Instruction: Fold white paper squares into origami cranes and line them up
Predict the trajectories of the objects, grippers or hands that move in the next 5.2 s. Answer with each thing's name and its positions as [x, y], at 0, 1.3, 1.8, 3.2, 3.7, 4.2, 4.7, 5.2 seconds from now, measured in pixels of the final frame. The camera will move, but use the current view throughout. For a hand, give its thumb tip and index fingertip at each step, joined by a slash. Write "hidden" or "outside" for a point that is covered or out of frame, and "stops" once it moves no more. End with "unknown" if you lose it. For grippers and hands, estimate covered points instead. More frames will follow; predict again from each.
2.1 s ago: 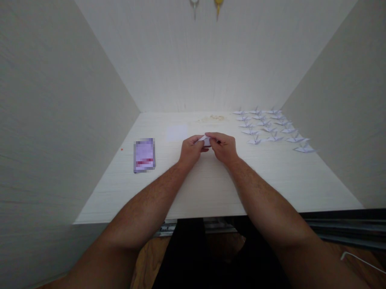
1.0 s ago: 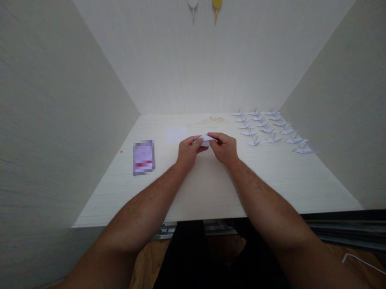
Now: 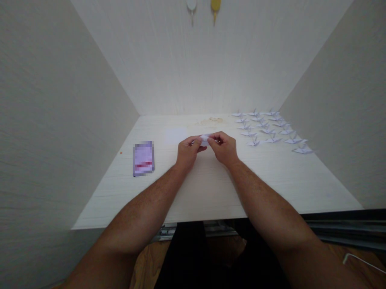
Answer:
right hand: [209, 139]/[209, 139] [213, 141]/[210, 141] [210, 143]/[212, 144] [206, 147]/[207, 145] [206, 146]/[206, 146] [209, 141]/[211, 141] stops

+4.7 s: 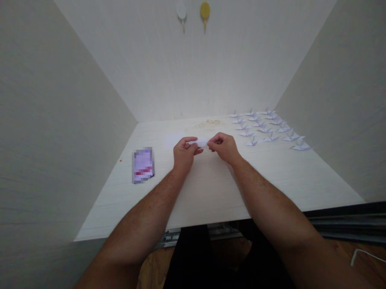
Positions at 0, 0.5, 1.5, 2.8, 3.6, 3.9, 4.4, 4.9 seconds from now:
left hand: [199, 144]/[197, 140] [200, 143]/[196, 140] [205, 145]/[199, 143] [201, 141]/[200, 147] [201, 142]/[200, 148] [199, 142]/[199, 142] stops

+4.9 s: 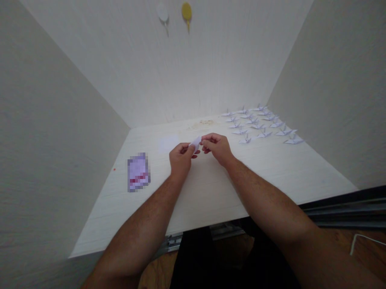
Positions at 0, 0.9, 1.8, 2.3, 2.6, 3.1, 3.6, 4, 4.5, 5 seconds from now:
left hand: [195, 144]/[195, 145] [197, 144]/[198, 149] [198, 147]/[197, 152] [200, 146]/[198, 152] [201, 148]/[199, 153] [198, 147]/[195, 150] [202, 149]/[199, 152] [205, 153]/[203, 156] [197, 145]/[193, 147] [201, 147]/[196, 144]
right hand: [201, 142]/[201, 141] [198, 144]/[202, 146] [201, 141]/[207, 146] [197, 144]/[202, 147] [199, 142]/[203, 147] [199, 142]/[205, 149] [201, 139]/[206, 148] [202, 139]/[206, 148] [199, 146]/[202, 145] [201, 145]/[197, 145]

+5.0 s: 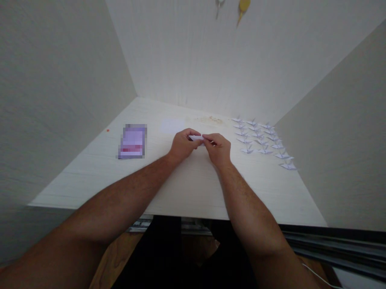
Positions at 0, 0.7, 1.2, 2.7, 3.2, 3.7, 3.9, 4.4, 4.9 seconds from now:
left hand: [204, 141]/[200, 136] [203, 141]/[198, 136] [204, 142]/[199, 138] [202, 139]/[197, 142] stops
right hand: [205, 139]/[202, 137] [205, 140]/[201, 138] [204, 140]/[204, 141] [204, 142]/[201, 143] [204, 142]/[201, 143] [205, 143]/[201, 143] [204, 142]/[202, 143] [203, 141]/[205, 143] [201, 142]/[204, 145]

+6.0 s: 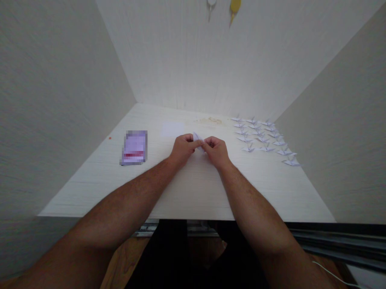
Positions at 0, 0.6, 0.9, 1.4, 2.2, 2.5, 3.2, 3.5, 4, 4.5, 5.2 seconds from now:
left hand: [204, 141]/[197, 144] [202, 138]/[194, 144] [203, 140]/[195, 145] [203, 140]/[195, 144] [200, 138]/[195, 141] [201, 140]/[196, 142] [196, 130]/[200, 142] [203, 143]/[201, 139] [203, 145]/[199, 146] [201, 146]/[201, 148] [200, 141]/[200, 144]
right hand: [200, 142]/[203, 147] [200, 144]/[202, 147] [200, 144]/[203, 149] [200, 143]/[203, 148] [200, 144]/[202, 146] [201, 144]/[204, 148] [206, 139]/[206, 140] [206, 140]/[204, 135] [203, 143]/[204, 145] [203, 143]/[201, 145] [201, 143]/[197, 144]

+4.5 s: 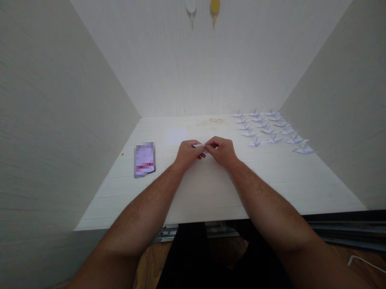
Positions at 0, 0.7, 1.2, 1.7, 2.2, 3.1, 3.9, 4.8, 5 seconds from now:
left hand: [205, 148]/[205, 150] [203, 144]/[204, 146] [204, 141]/[202, 143] [204, 143]/[203, 143] [204, 143]/[203, 145] [204, 143]/[202, 145] [204, 142]/[201, 144] [202, 139]/[198, 141] [203, 139]/[199, 141]

